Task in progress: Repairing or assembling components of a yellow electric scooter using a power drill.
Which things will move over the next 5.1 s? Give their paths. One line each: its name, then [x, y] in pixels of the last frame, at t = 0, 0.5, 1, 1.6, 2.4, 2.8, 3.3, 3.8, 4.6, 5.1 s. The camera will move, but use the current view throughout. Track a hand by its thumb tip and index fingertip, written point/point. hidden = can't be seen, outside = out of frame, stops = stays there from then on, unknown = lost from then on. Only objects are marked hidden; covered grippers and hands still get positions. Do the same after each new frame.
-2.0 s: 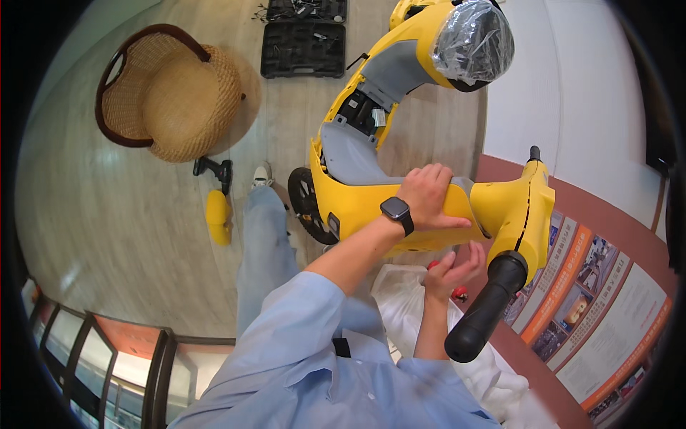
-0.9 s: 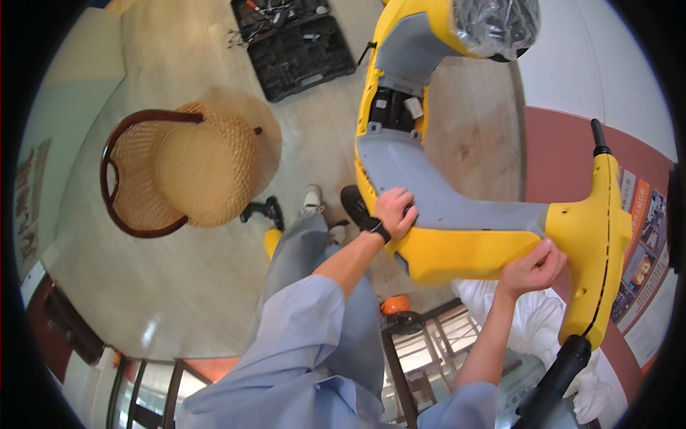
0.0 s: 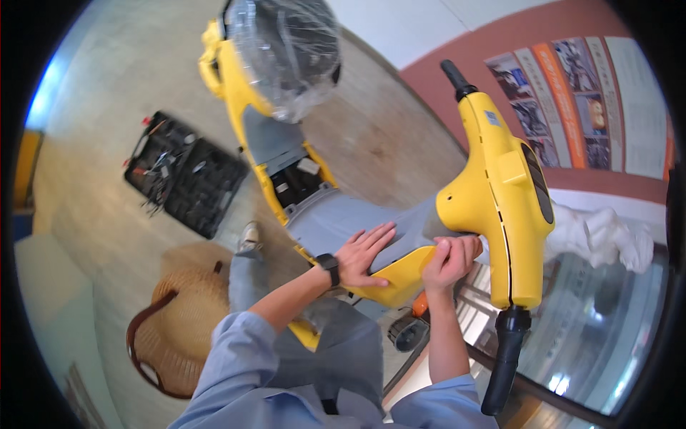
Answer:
yellow scooter front fairing panel: [403, 277] [404, 273] [403, 274] [406, 270] [418, 268] [400, 285] [396, 283] [406, 277] [421, 257] [418, 270]
left hand: [385, 288]/[392, 228] [387, 284]/[397, 240] [400, 262]/[404, 227] [396, 268]/[402, 235] [406, 265]/[408, 234] [406, 270]/[409, 238] [406, 264]/[409, 236] [407, 266]/[410, 238] [389, 272]/[400, 231] [359, 275]/[371, 224]
right hand: [445, 239]/[440, 244] [458, 232]/[452, 242] [449, 223]/[455, 224] [458, 216]/[457, 229] [431, 261]/[474, 247] [422, 225]/[455, 224] [432, 226]/[449, 232] [432, 230]/[451, 240] [410, 261]/[443, 260] [357, 278]/[410, 296]

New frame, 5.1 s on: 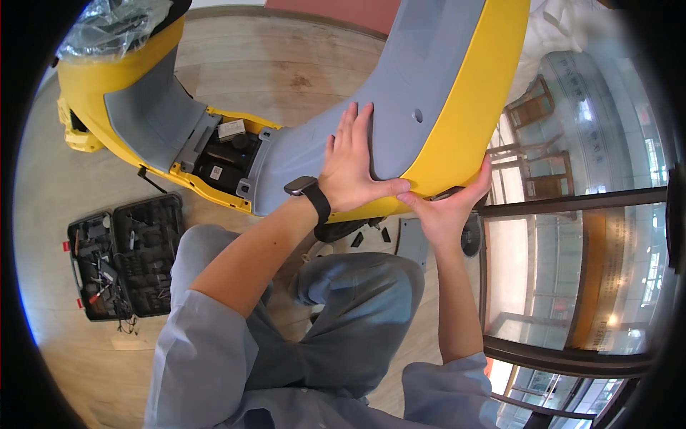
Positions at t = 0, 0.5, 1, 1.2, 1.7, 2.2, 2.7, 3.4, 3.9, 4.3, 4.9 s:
yellow scooter front fairing panel: [472, 113] [470, 126] [471, 124] [472, 121] [491, 123] [470, 153] [474, 152] [466, 156] stops
left hand: [400, 185]/[361, 106] [370, 222]/[361, 142] [344, 212]/[346, 162] [330, 215]/[325, 165] [317, 211]/[300, 176] [321, 210]/[303, 178] [331, 218]/[310, 186] [308, 221]/[299, 180] [297, 216]/[278, 181] [301, 218]/[281, 185] [299, 219]/[282, 185]
right hand: [401, 192]/[487, 158] [410, 189]/[493, 160] [407, 186]/[490, 162] [410, 185]/[492, 162] [374, 212]/[391, 203] [357, 201]/[332, 187] [357, 202]/[331, 187] [354, 205]/[325, 189] [352, 203]/[317, 189] [359, 203]/[320, 189] [363, 202]/[325, 188]

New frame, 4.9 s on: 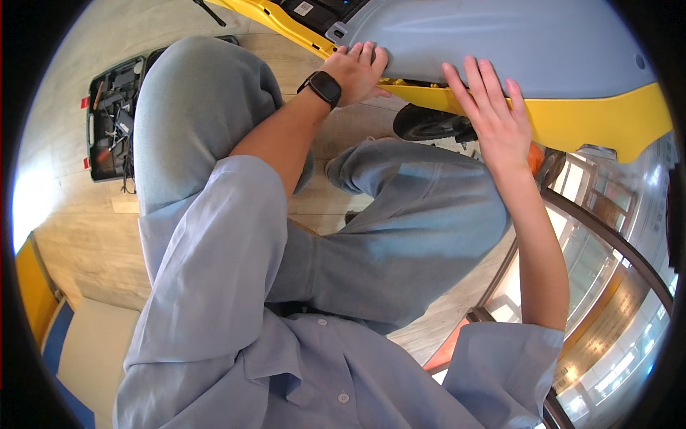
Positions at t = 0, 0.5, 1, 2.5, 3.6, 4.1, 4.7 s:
yellow scooter front fairing panel: [600, 121] [600, 111] [595, 114] [615, 134] [611, 121] [612, 115] [589, 95]
left hand: [384, 94]/[378, 49] [378, 86]/[376, 49] [382, 89]/[370, 54] [391, 90]/[414, 95] [410, 93]/[395, 49] [417, 112]/[400, 57] [410, 96]/[387, 56]
right hand: [482, 103]/[452, 64] [473, 95]/[448, 60] [468, 96]/[447, 63] [479, 111]/[463, 95] [468, 96]/[452, 67] [460, 94]/[449, 68] [450, 92]/[439, 66]

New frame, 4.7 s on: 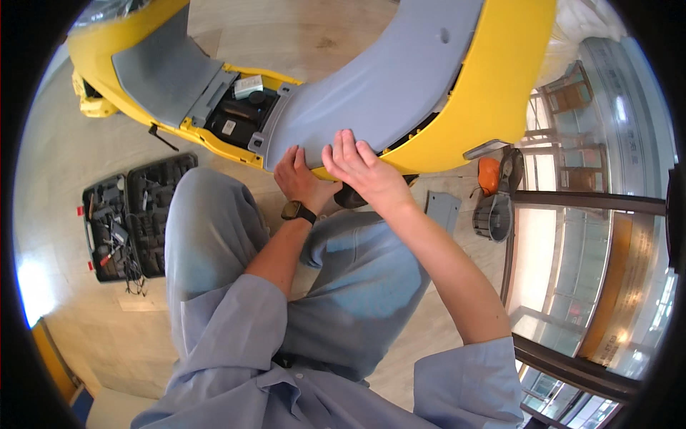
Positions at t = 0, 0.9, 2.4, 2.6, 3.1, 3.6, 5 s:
yellow scooter front fairing panel: [488, 91] [515, 80] [484, 62] [468, 50] [494, 52] [529, 35] [485, 7]
left hand: [336, 174]/[301, 149] [346, 170]/[329, 135] [390, 172]/[362, 103] [400, 157]/[370, 79] [420, 152]/[381, 80] [475, 99]/outside outside
right hand: [353, 162]/[332, 147] [371, 169]/[343, 153] [410, 159]/[483, 151] [401, 155]/[471, 150] [429, 168]/[490, 165] [470, 109]/[533, 56] [422, 105]/[515, 87]

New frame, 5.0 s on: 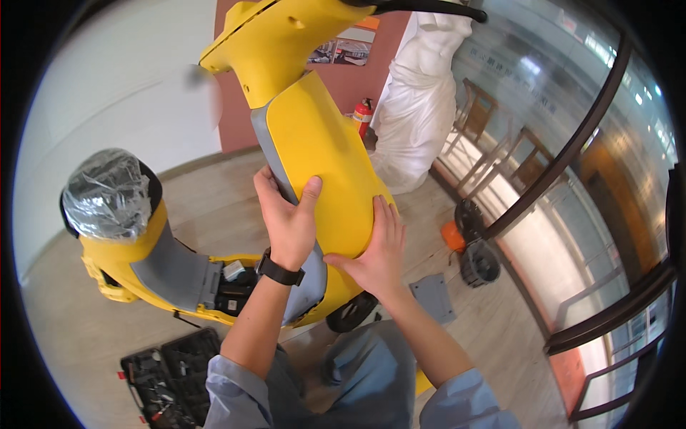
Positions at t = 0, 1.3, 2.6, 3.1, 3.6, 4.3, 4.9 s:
yellow scooter front fairing panel: [327, 177] [365, 212] [373, 259] [370, 263] [372, 257] [372, 264] [379, 252]
left hand: [314, 177]/[285, 163] [335, 305]/[310, 264] [319, 312]/[286, 278] [322, 313]/[287, 275] [310, 317]/[286, 275] [299, 322]/[279, 294] [297, 321]/[281, 297]
right hand: [329, 258]/[381, 204] [340, 278]/[378, 225] [315, 306]/[346, 290] [315, 307]/[343, 289] [317, 304]/[348, 286] [311, 311]/[342, 296] [315, 317]/[335, 302]

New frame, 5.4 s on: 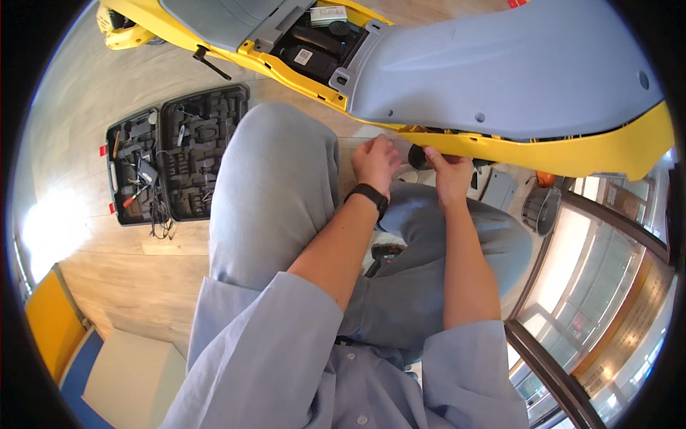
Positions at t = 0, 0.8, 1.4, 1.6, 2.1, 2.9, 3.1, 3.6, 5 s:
yellow scooter front fairing panel: [595, 153] [615, 165] [615, 164] [612, 162] [610, 138] [560, 114] [517, 61] hidden hidden
left hand: [387, 134]/[370, 134] [410, 140]/[411, 138] [392, 131]/[399, 130] [389, 130]/[394, 131] [399, 117]/[402, 56] [377, 132]/[382, 72] [375, 127]/[381, 68] [352, 117]/[347, 80] unknown
right hand: [427, 147]/[435, 138] [439, 154]/[448, 144] [427, 140]/[441, 133] [424, 140]/[439, 133] [413, 138]/[428, 135] [398, 134]/[420, 132] [406, 129]/[409, 123] [397, 110]/[378, 99] [366, 136]/[364, 122]

